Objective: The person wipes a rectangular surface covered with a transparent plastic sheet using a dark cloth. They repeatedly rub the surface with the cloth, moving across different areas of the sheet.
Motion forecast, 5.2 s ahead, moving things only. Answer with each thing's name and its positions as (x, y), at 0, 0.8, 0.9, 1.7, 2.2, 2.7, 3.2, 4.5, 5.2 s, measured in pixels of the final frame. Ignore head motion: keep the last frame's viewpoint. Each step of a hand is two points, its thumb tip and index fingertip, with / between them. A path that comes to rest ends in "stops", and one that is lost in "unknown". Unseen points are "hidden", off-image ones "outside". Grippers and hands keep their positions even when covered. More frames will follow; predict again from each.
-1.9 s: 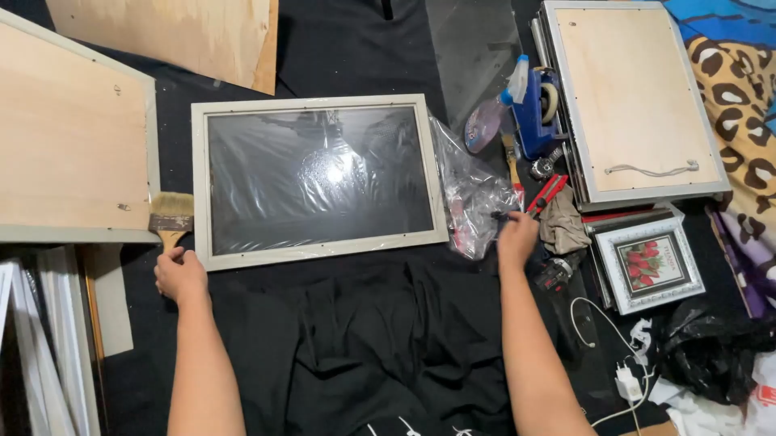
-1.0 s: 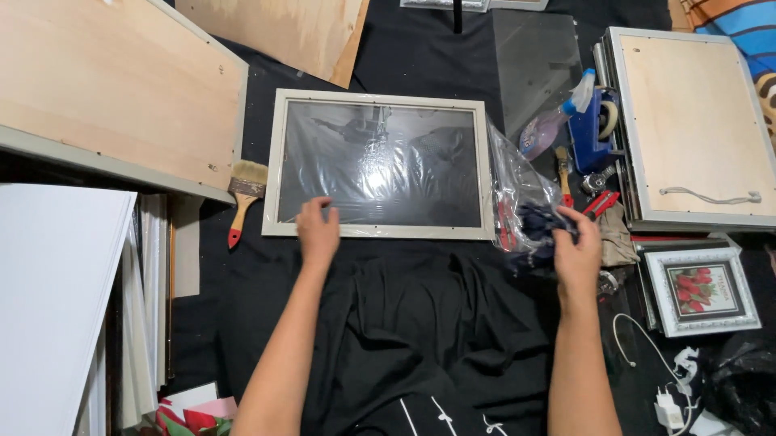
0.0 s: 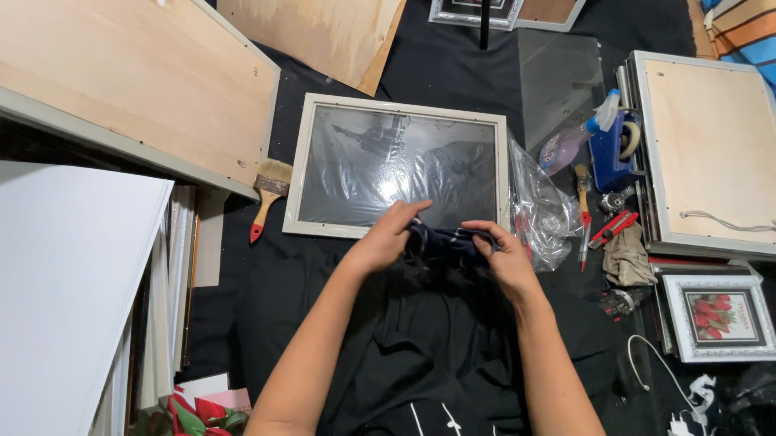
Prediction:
dark navy cloth: (444, 246) (447, 227) (449, 223) (398, 239) (418, 233) (429, 238) (385, 217) (409, 177) (453, 203)
left hand: (404, 234)/(431, 202) (396, 216)/(412, 211) (407, 206)/(421, 187) (383, 213)/(404, 214) (409, 229)/(415, 222) (405, 224)/(412, 212) (351, 215)/(395, 213) (291, 216)/(285, 208) (290, 218)/(285, 209)
right hand: (470, 237)/(463, 221) (500, 201)/(488, 196) (496, 199)/(486, 193) (394, 231)/(380, 216) (433, 215)/(444, 195) (440, 211)/(438, 206) (382, 229)/(384, 214) (402, 187)/(405, 169) (456, 209)/(446, 205)

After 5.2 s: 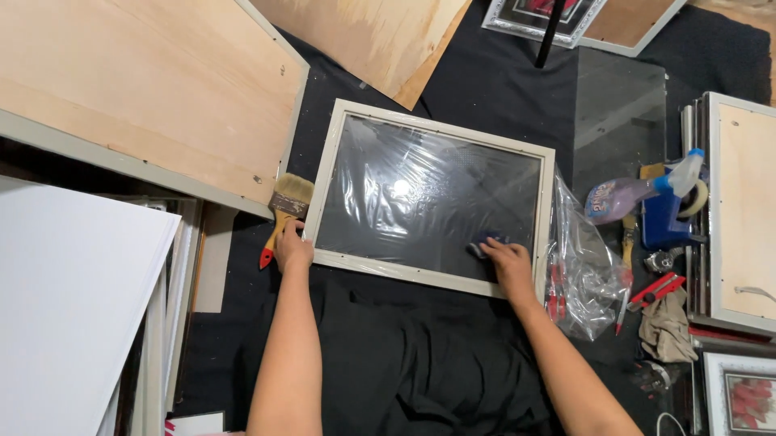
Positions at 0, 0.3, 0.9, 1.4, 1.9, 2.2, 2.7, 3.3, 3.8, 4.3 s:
dark navy cloth: (487, 245) (483, 245) (351, 231) (348, 231) (377, 234) (410, 243) (459, 257) (531, 273) (418, 246) (336, 218)
right hand: (490, 251)/(479, 245) (481, 254)/(478, 242) (326, 245)/(323, 245) (323, 241)/(320, 244) (360, 258)/(366, 257) (399, 267)/(408, 265) (454, 272)/(454, 276) (529, 281)/(522, 284) (416, 252)/(410, 251) (325, 229)/(321, 229)

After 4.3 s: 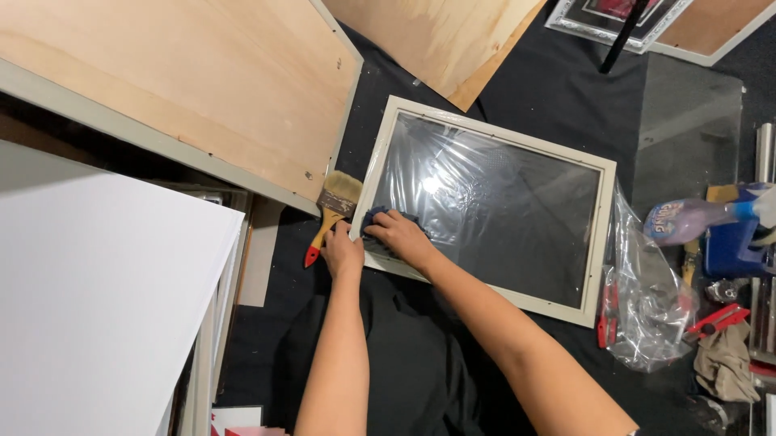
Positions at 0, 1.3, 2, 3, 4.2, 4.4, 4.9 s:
dark navy cloth: (386, 222) (522, 218) (475, 199) (398, 153) (407, 136) (484, 150) (592, 175)
right hand: (374, 233)/(370, 232) (517, 226)/(524, 218) (479, 200)/(474, 187) (390, 168)/(386, 150) (401, 149)/(399, 138) (484, 165)/(477, 151) (584, 181)/(586, 170)

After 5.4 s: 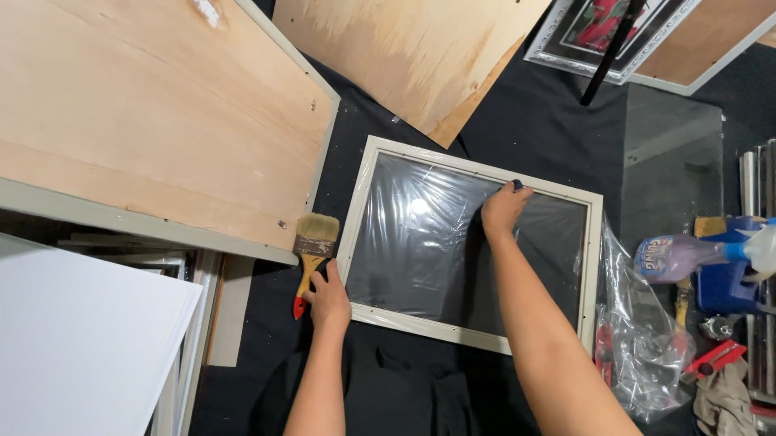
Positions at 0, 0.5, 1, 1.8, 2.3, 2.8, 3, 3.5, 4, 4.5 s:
dark navy cloth: (515, 187) (425, 166) (381, 152) (370, 264) (362, 262) (380, 151) (379, 172) (375, 299) (425, 164) (390, 299)
right hand: (517, 180)/(521, 184) (422, 167)/(424, 173) (386, 165)/(376, 156) (363, 273)/(350, 267) (373, 274)/(357, 266) (392, 160)/(378, 152) (390, 184)/(374, 174) (391, 309)/(374, 305) (438, 174)/(421, 158) (407, 316)/(382, 306)

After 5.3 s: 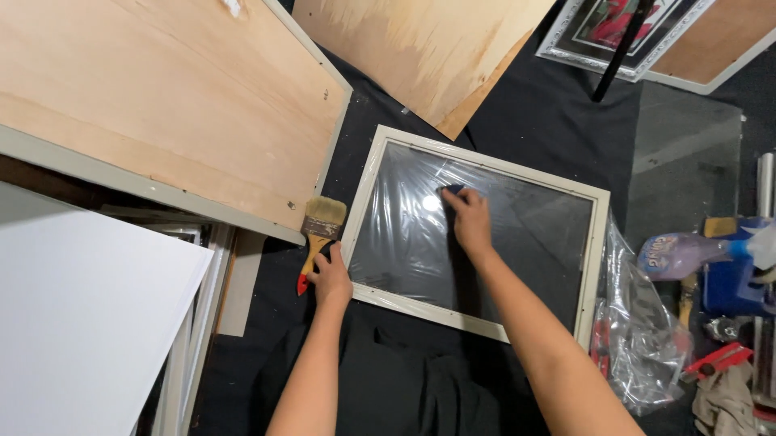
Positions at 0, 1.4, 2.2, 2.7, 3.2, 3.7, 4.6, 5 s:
dark navy cloth: (453, 193) (468, 295) (497, 423) (497, 423) (476, 303) (458, 258) (481, 184) (487, 258)
left hand: (335, 282)/(337, 247) (338, 283)/(327, 253) (356, 361)/(354, 354) (493, 372)/(500, 354) (476, 311)/(471, 296) (456, 278)/(460, 259) (489, 189)/(500, 177) (498, 275)/(515, 267)
right hand: (459, 205)/(442, 194) (481, 307)/(459, 299) (565, 388)/(563, 362) outside (570, 325)/(566, 313) (583, 317)/(593, 306) (580, 307)/(591, 292) (580, 303)/(591, 291)

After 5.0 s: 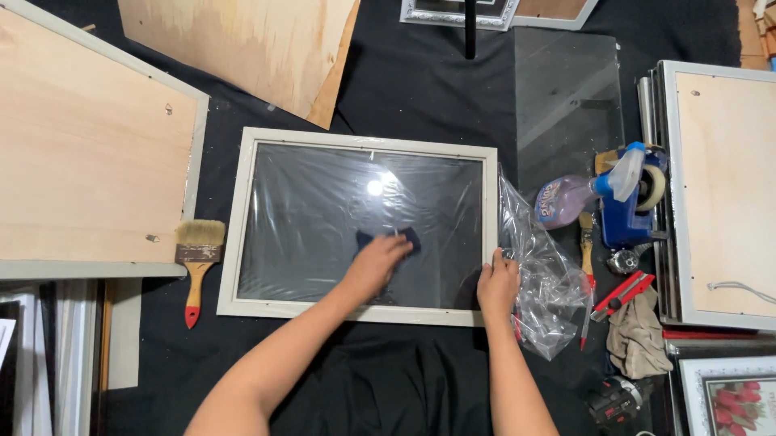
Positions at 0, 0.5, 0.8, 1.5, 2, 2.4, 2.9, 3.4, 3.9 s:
dark navy cloth: (390, 241) (412, 190) (417, 181) (436, 182) (437, 276) (447, 181) (464, 168) (456, 229) (459, 302)
left hand: (398, 257)/(413, 245) (411, 191)/(419, 186) (425, 189)/(431, 177) (432, 184)/(442, 176) (445, 284)/(459, 276) (443, 186)/(451, 176) (473, 159)/(479, 152) (465, 233)/(476, 222) (466, 314)/(478, 307)

